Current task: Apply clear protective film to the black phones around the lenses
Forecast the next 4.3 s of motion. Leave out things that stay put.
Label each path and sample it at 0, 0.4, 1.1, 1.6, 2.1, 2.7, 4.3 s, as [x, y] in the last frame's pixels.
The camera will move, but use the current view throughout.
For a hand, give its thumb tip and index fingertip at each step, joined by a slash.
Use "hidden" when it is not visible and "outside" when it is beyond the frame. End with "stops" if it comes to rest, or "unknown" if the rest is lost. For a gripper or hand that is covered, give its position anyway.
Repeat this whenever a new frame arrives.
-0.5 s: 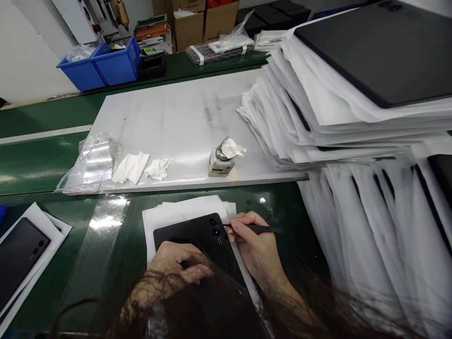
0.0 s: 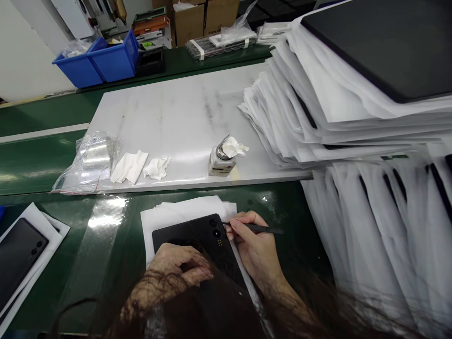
black tweezers: [254, 228] [255, 228] [270, 245] [278, 286] [281, 287] [257, 236] [238, 238]
right hand: [228, 217]/[240, 227] [227, 217]/[240, 227] [243, 237]/[251, 247] [240, 275]/[249, 289] [242, 261]/[253, 271] [230, 228]/[241, 237] [216, 222]/[210, 223]

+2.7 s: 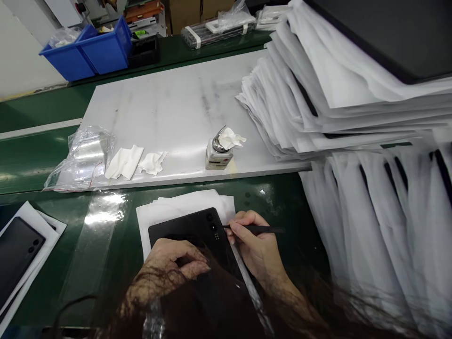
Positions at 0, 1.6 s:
black tweezers: [254, 229] [235, 231]
right hand: [227, 221]/[238, 230] [213, 215]/[207, 217]

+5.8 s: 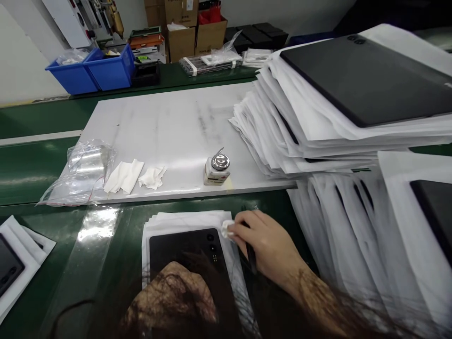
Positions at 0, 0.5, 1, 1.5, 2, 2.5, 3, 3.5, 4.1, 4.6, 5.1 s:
black tweezers: [251, 254] [240, 239] [234, 169] [273, 298] [276, 302] [280, 312] [249, 250] [249, 249] [289, 291] [283, 306] [286, 308]
small white wipe: [227, 227] [220, 214] [220, 159] [224, 161] stops
clear protective film sheet: hidden hidden [192, 306] [193, 320] [193, 324] [195, 321] stops
right hand: [228, 228]/[221, 238] [222, 215]/[217, 220] [220, 150]/[221, 155] [240, 286]/[244, 296] [234, 284]/[246, 303] [240, 278]/[251, 288] [224, 235]/[235, 247] [222, 235]/[233, 246] [250, 283]/[258, 290] [246, 293]/[259, 316] [251, 293]/[263, 305]

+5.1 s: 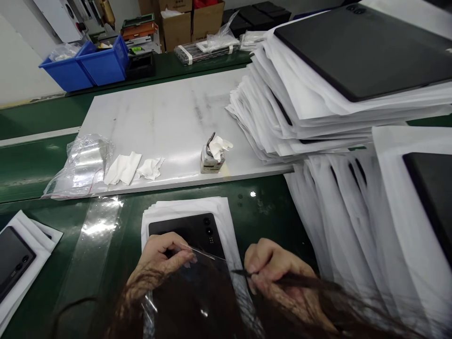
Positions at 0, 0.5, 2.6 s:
black tweezers: [278, 280] [248, 241] [235, 248]
right hand: [245, 267]/[257, 279] [222, 229]/[231, 239] [221, 231]/[202, 231]

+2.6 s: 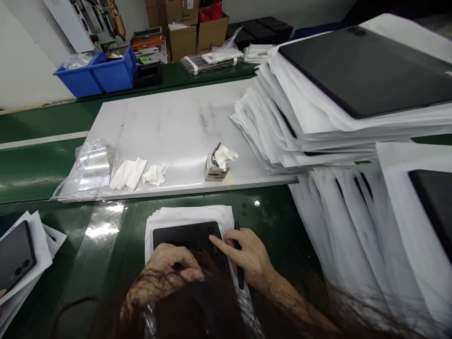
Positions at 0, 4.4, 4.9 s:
black tweezers: [239, 258] [239, 234] [236, 234]
small white wipe: [225, 156] [217, 212] [219, 217]
right hand: [225, 240]/[206, 239] [224, 211]/[217, 217] [218, 214]/[216, 223]

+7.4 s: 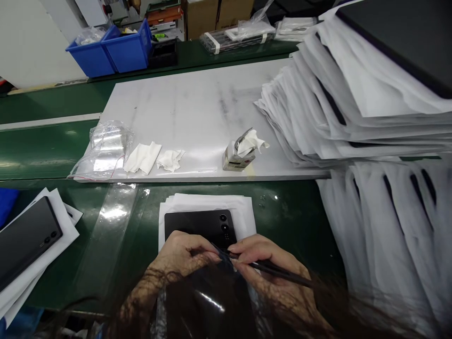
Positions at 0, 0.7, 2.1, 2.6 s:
black tweezers: [268, 268] [273, 240] [264, 229] [267, 229]
right hand: [230, 256]/[231, 263] [242, 231]/[249, 238] [235, 213]/[242, 225] [248, 220]/[250, 226]

